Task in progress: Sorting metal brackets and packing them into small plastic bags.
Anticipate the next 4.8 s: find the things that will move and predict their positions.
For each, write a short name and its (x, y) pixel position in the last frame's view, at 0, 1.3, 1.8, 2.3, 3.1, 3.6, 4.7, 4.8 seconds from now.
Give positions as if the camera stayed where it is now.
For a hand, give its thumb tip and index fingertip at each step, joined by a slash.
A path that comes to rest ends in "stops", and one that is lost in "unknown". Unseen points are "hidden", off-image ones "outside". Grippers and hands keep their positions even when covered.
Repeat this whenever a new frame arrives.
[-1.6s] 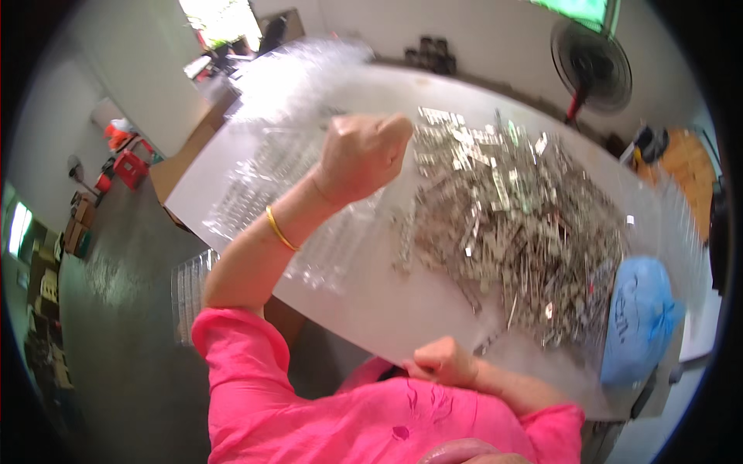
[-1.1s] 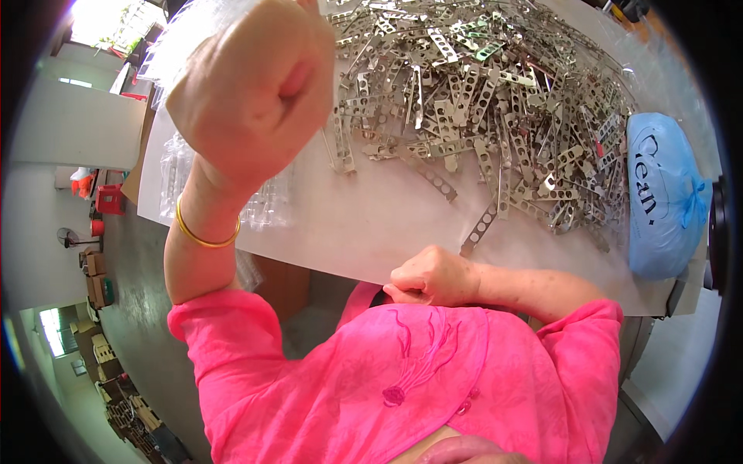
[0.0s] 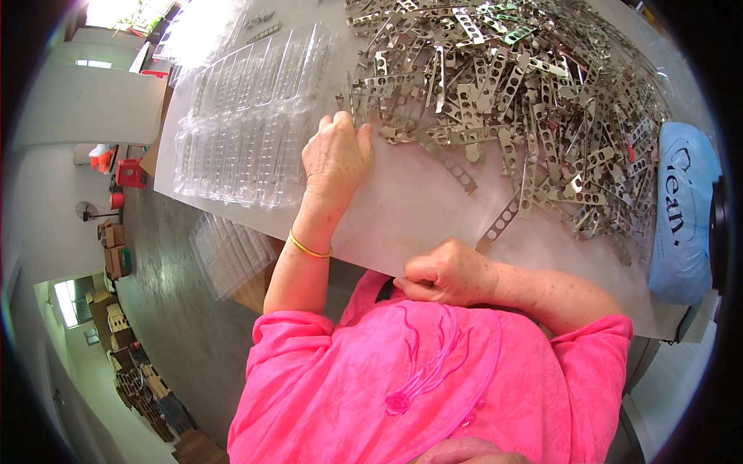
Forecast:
perforated metal bracket: hidden (482, 101) (477, 145) (474, 115) stops
perforated metal bracket: (368, 124) (368, 124) (368, 124) (368, 124) hidden hidden (507, 123) (504, 122)
perforated metal bracket: hidden (391, 77) (391, 77) (390, 84) (477, 82) (467, 80) stops
left hand: (369, 128)/(348, 134) (470, 119)/(467, 125) (481, 116)/(487, 110) (367, 107)/(369, 75) (418, 59)/(409, 19) (375, 148)/(353, 140) (479, 160)/(475, 158) (480, 159)/(476, 160)
right hand: (406, 287)/(426, 285) (401, 290)/(426, 284) (404, 290)/(423, 285) (407, 292)/(426, 287) (404, 296)/(423, 286) (404, 298)/(431, 289) (505, 142)/(499, 146) (506, 134)/(498, 141)

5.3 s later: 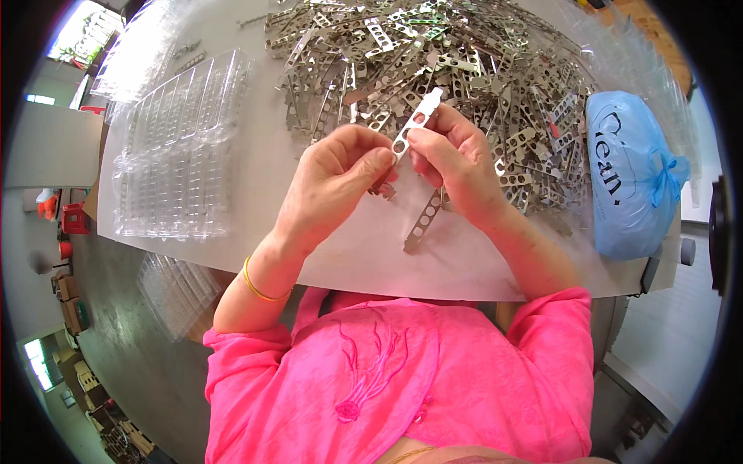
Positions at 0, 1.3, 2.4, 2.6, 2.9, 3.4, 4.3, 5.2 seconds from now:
perforated metal bracket: (378, 121) (373, 126) (378, 86) (378, 90) (377, 108) (377, 109) (390, 133) (397, 152)
perforated metal bracket: (412, 126) (447, 111) (448, 121) (446, 118) (437, 118) (423, 129) (418, 122) (408, 147)
left hand: (390, 151)/(392, 153) (372, 139)/(357, 141) (346, 83)/(365, 76) (365, 101)/(369, 93) (388, 118)/(401, 106) (364, 100)/(383, 97) (372, 115)/(386, 121) (386, 132)/(399, 144)
right hand: (417, 131)/(416, 138) (453, 94)/(449, 99) (444, 93)/(453, 100) (441, 97)/(450, 103) (434, 102)/(442, 107) (425, 119)/(428, 116) (425, 119)/(429, 126) (412, 143)/(424, 150)

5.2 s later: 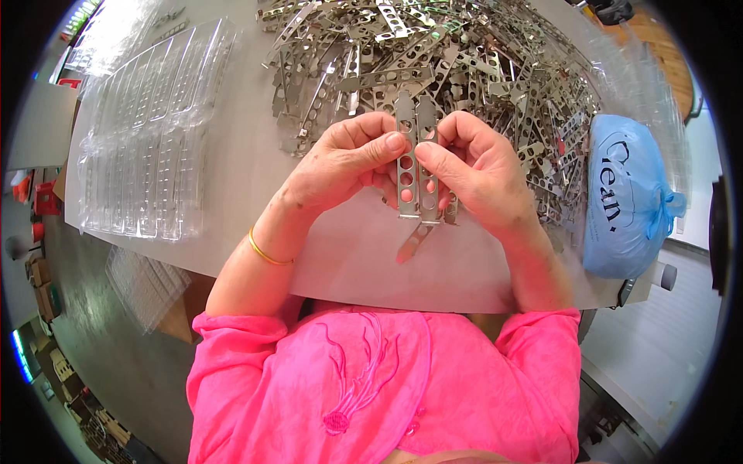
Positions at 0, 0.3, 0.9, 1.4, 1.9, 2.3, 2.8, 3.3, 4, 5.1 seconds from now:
perforated metal bracket: (428, 159) (426, 158) (426, 159) (426, 160) (423, 162) (428, 161) (425, 163) (422, 162) (421, 161) (406, 148)
right hand: (424, 148)/(434, 156) (423, 146)/(433, 154) (423, 146)/(433, 156) (422, 147)/(434, 153) (419, 146)/(431, 157) (427, 143)/(438, 153) (426, 145)/(437, 156) (426, 143)/(430, 154) (428, 142)/(433, 140) (410, 161)/(413, 162)

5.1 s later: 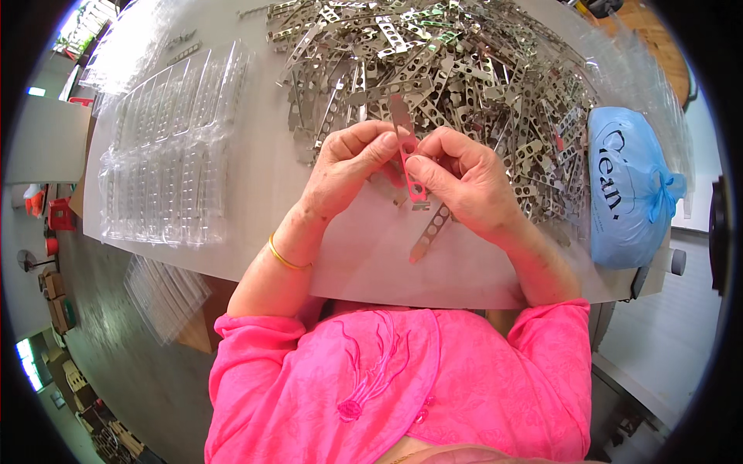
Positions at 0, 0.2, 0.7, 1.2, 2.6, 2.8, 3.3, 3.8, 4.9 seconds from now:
perforated metal bracket: (411, 153) (423, 133) (421, 137) (418, 140) hidden (419, 143) stops
left hand: (393, 136)/(406, 141) (400, 145)/(399, 112) (402, 143)/(388, 92) (402, 144)/(391, 94) (402, 142)/(394, 99) (402, 143)/(396, 99) (403, 146)/(397, 99) (401, 144)/(401, 109) (402, 142)/(401, 124)
right hand: (415, 165)/(418, 166) (428, 149)/(434, 156) stops

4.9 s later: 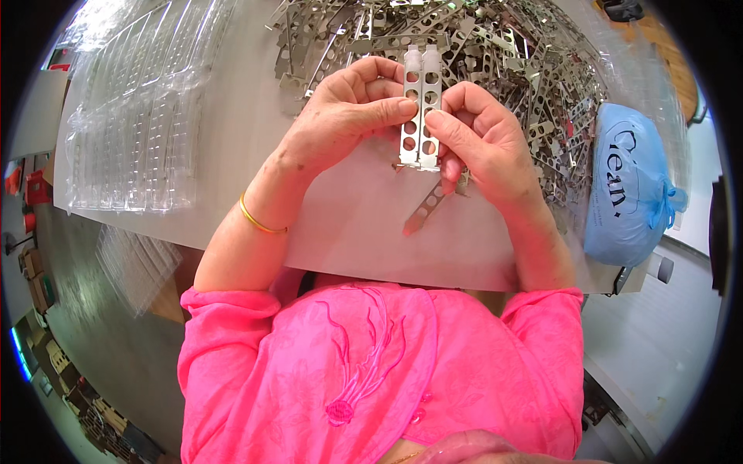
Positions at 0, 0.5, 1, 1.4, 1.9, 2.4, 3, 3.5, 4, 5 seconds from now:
perforated metal bracket: (431, 108) (431, 109) (431, 110) (430, 108) (425, 112) (421, 110) (448, 90) (430, 107) (424, 110) (425, 113)
left hand: (412, 101)/(411, 81) (413, 101)/(410, 81) (411, 101)/(408, 83) (410, 101)/(407, 83) (410, 105)/(414, 97) (409, 104)/(417, 92) (397, 85)/(397, 41) (404, 88)/(402, 60) stops
right hand: (436, 114)/(439, 124) (436, 116)/(438, 125) (433, 116)/(439, 125) (435, 115)/(439, 124) (430, 118)/(428, 124) (423, 125)/(421, 128) (453, 103)/(456, 118) (437, 118)/(436, 132) (431, 123)/(431, 136) (429, 126)/(434, 138)

